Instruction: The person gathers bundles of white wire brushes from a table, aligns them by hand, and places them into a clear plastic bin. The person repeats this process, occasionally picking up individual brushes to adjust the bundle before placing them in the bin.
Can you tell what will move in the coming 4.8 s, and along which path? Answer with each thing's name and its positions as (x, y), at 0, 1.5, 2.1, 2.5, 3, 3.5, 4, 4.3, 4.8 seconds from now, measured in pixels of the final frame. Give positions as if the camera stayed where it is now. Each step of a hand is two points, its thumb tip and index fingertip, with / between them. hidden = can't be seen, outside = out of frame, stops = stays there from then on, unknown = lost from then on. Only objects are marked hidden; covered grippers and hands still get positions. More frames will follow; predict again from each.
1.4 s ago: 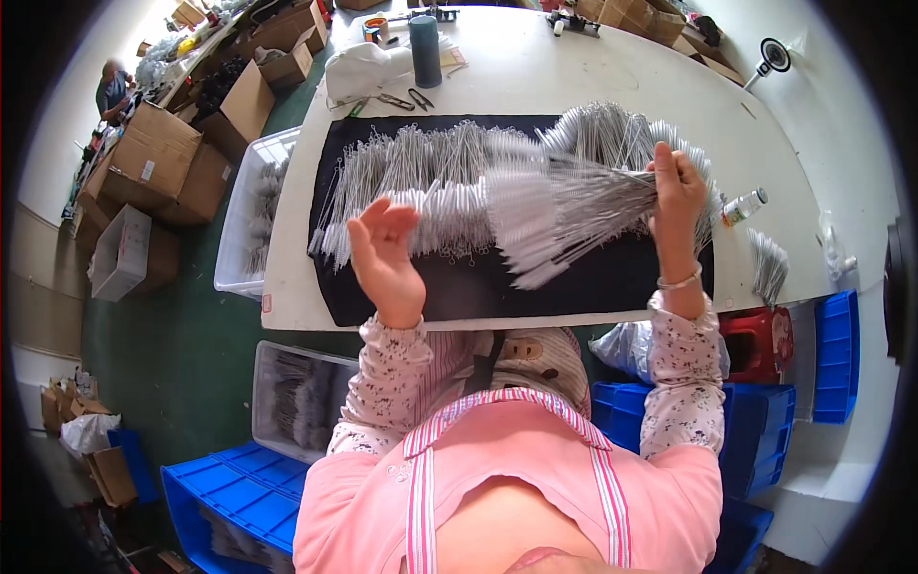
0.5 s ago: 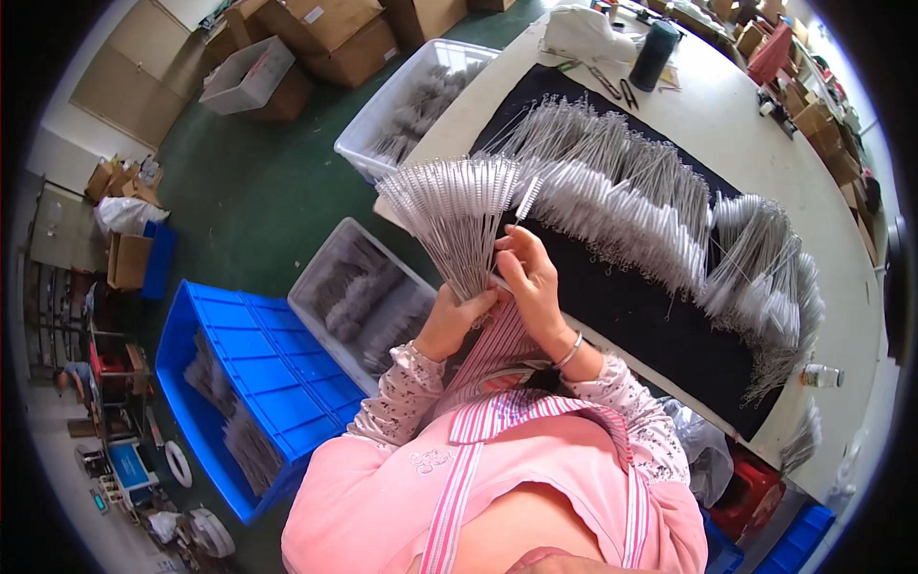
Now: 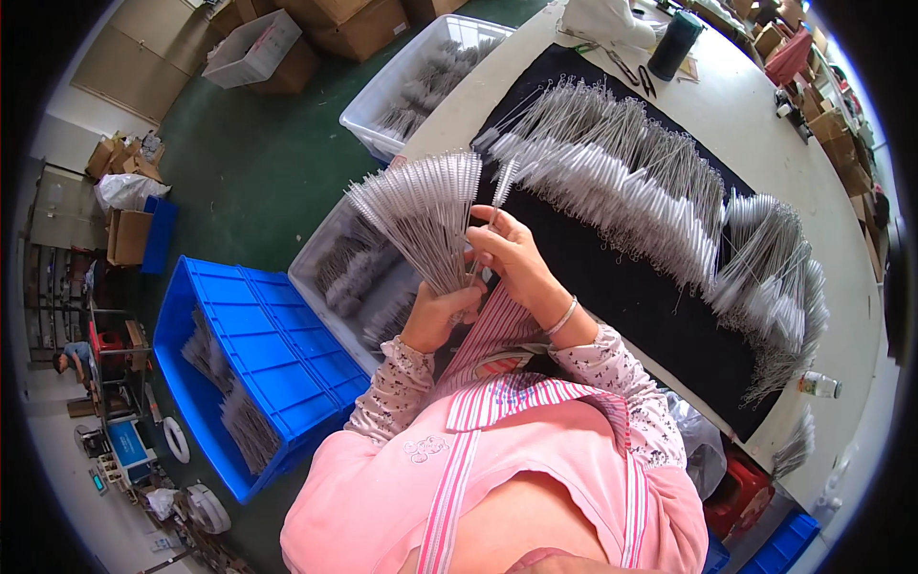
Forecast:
bundle of white wire brushes: (430, 222) (510, 208) (518, 210) (526, 216) (540, 223) (534, 252) (545, 262) (542, 259) (589, 271)
left hand: (476, 291)/(474, 260) (526, 287)/(527, 256) (523, 293)/(525, 249) (526, 291)/(526, 248) (521, 282)/(525, 250) (539, 333)/(533, 285) (543, 347)/(546, 317) (539, 358)/(544, 344) (549, 374)/(565, 358)
right hand: (474, 229)/(469, 222) (535, 228)/(533, 209) (539, 228)/(537, 220) (540, 233)/(536, 211) (553, 238)/(542, 220) (547, 261)/(535, 249) (563, 260)/(545, 252) (549, 281)/(535, 270) (585, 315)/(576, 287)

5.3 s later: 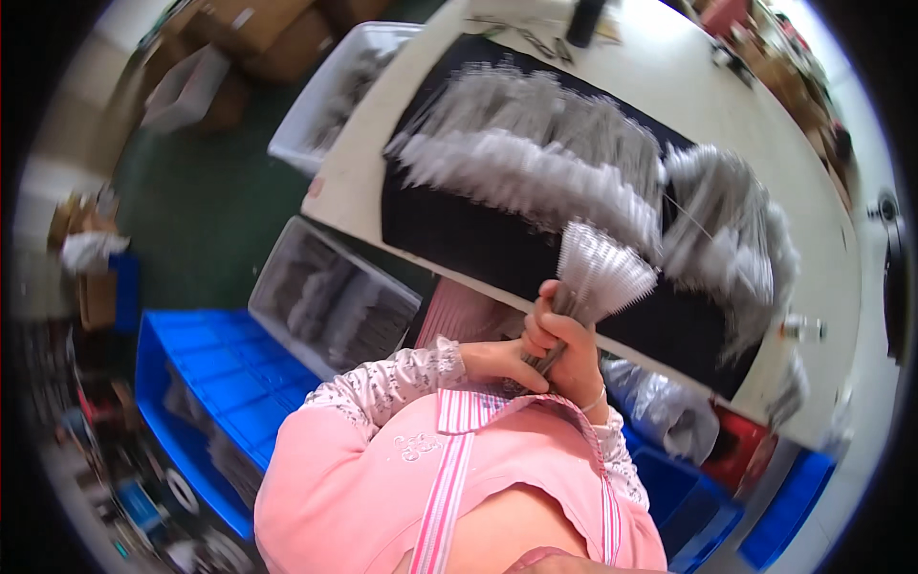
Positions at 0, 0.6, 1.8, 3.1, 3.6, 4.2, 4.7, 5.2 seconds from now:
bundle of white wire brushes: (588, 290) (595, 297) (776, 353) (767, 366) stops
bundle of white wire brushes: hidden hidden hidden hidden hidden hidden (426, 122) (446, 129)
left hand: (541, 392)/(561, 377) (537, 376)/(560, 324) (550, 355)/(553, 331) (455, 117)/(424, 110) (448, 118)/(431, 120) (440, 125)/(430, 127) (435, 118)/(438, 124) (467, 114)/(465, 118)
right hand: (546, 322)/(542, 294) (554, 320)/(557, 292) (757, 351)/(766, 377) (452, 161)/(470, 135) stops

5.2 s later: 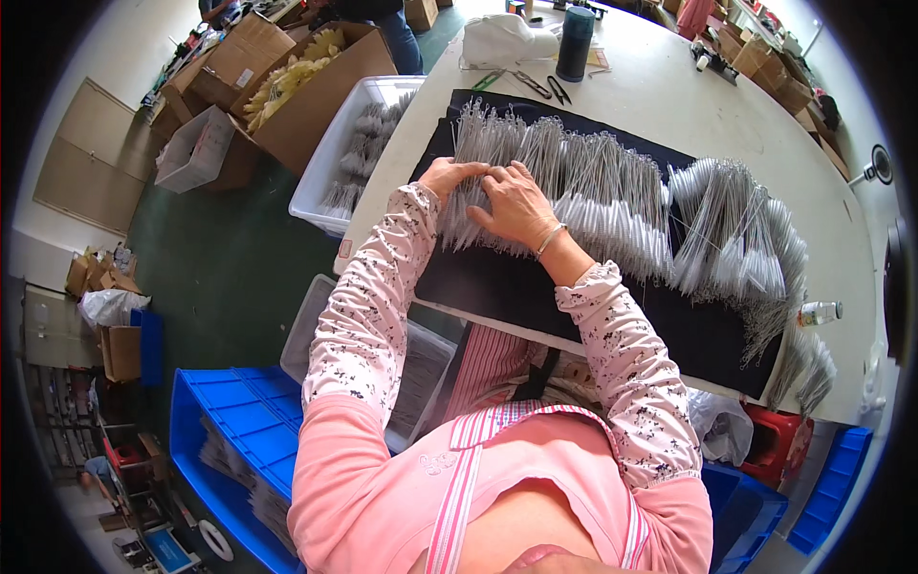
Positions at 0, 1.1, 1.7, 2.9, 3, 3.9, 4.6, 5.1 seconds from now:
bundle of white wire brushes: (466, 179) (464, 174) (457, 178) (473, 184) (471, 184) (444, 218) (403, 261) (403, 238)
left hand: (486, 164)/(483, 167) (484, 172)/(484, 162) (477, 179)/(476, 160) (490, 202)/(464, 160) (487, 202)/(459, 163) (450, 230)/(433, 201) (419, 209)/(395, 184) (404, 209)/(385, 183)
right hand: (474, 210)/(489, 182) (491, 200)/(486, 174) (502, 182)/(498, 181) (499, 203)/(498, 198) (497, 204)/(495, 198) (385, 195)/(368, 187) (339, 237)/(327, 211) (347, 227)/(351, 209)

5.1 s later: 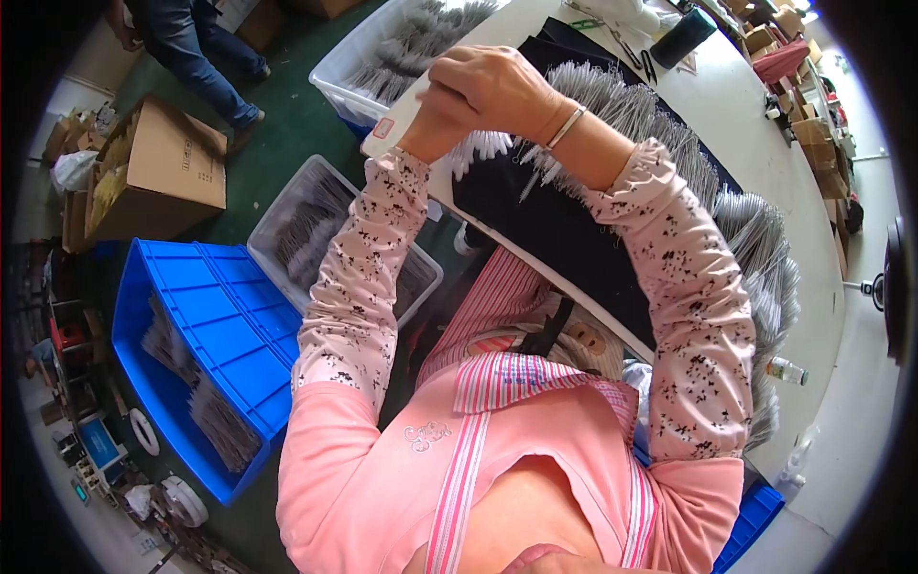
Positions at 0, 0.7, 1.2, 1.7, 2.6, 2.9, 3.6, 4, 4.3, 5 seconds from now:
bundle of white wire brushes: (480, 138) (511, 110) (493, 157) (522, 189) (506, 190) (524, 191) (541, 198) (550, 195) (534, 230) (491, 115)
left hand: (483, 109)/(473, 74) (341, 94)/(370, 77) (554, 230)/(539, 188) (516, 267)/(520, 242) (493, 257)/(481, 233) (503, 269)/(499, 236) (499, 249)/(502, 233) (504, 255)/(496, 240) (514, 314)/(515, 294) (493, 180)/(474, 180)
right hand: (431, 100)/(443, 83) (488, 32)/(521, 38) (530, 181)/(517, 188) (516, 226)/(516, 213) (507, 217)/(505, 210) (504, 225)/(503, 216) (523, 212)/(522, 200) (530, 211)/(524, 192) (520, 251)/(489, 222) (558, 200)/(564, 178)

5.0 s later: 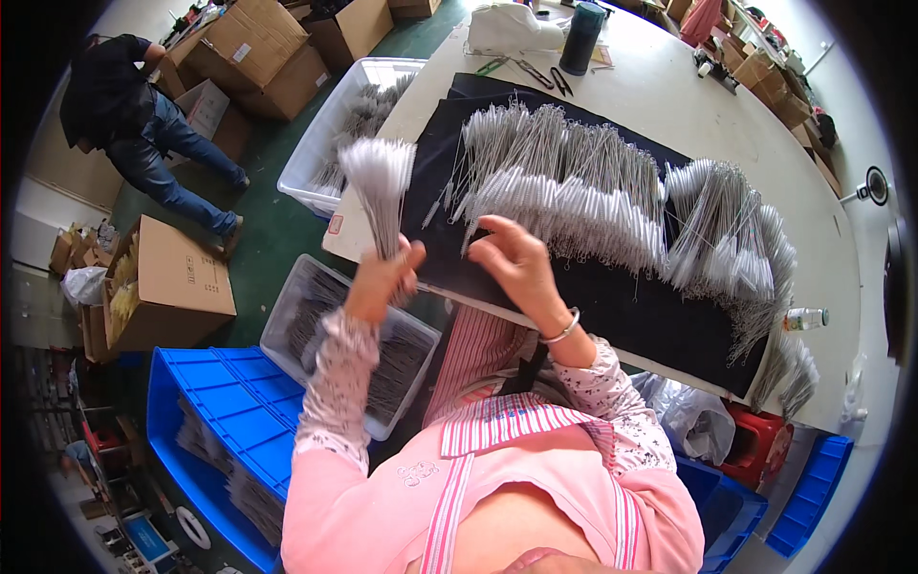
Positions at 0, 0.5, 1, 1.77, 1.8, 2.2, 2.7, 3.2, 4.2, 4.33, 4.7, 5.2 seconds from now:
bundle of white wire brushes: (382, 198) (407, 153) (401, 156) (407, 143) (411, 141) (405, 162) stops
bundle of white wire brushes: hidden hidden hidden hidden hidden hidden (530, 166) (538, 168) (558, 172) (565, 175) (567, 184) (602, 287)
left hand: (420, 246)/(411, 250) (424, 178)/(375, 175) (419, 192)/(372, 173) (440, 162)/(398, 151) (448, 155)/(409, 146) (534, 147)/(512, 146) (512, 132)/(512, 139) (500, 125)/(493, 124) (540, 138)/(507, 122) (534, 145)/(508, 125) (557, 146)/(519, 115) (540, 154)/(521, 119)
right hand: (478, 245)/(481, 222) (483, 283)/(485, 264) (504, 177)/(509, 153) (522, 190)/(528, 166) (522, 190)/(528, 166) (556, 134)/(557, 141) (519, 130)/(550, 140) (542, 123)/(548, 126) (564, 117)/(570, 103) (573, 124)/(572, 107) (585, 127)/(581, 121) (653, 298)/(657, 283)

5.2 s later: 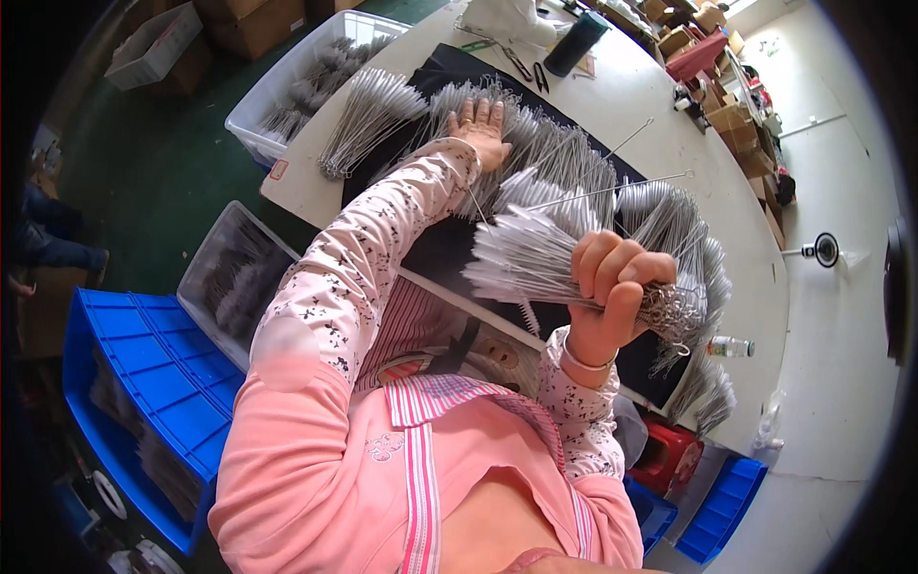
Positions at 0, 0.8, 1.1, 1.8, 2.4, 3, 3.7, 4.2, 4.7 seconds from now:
bundle of white wire brushes: (574, 276) (599, 290) (573, 299) (614, 314) (576, 278) hidden hidden (543, 252) (506, 259)
left hand: (505, 141)/(495, 103) (483, 229)/(492, 226) (476, 190)/(495, 167) (479, 191)/(510, 215) (555, 297)/(582, 237) (585, 278)/(601, 227) (566, 279)/(584, 235) (553, 276)/(558, 253) (497, 358)/(513, 358)
right hand: (627, 294)/(627, 282) (685, 295)/(664, 284) (605, 303)/(598, 291) (634, 301)/(632, 299) (606, 338)/(605, 241) (525, 258)/(546, 226) (494, 272)/(525, 248) (632, 285)/(604, 279) (533, 275)/(479, 265)

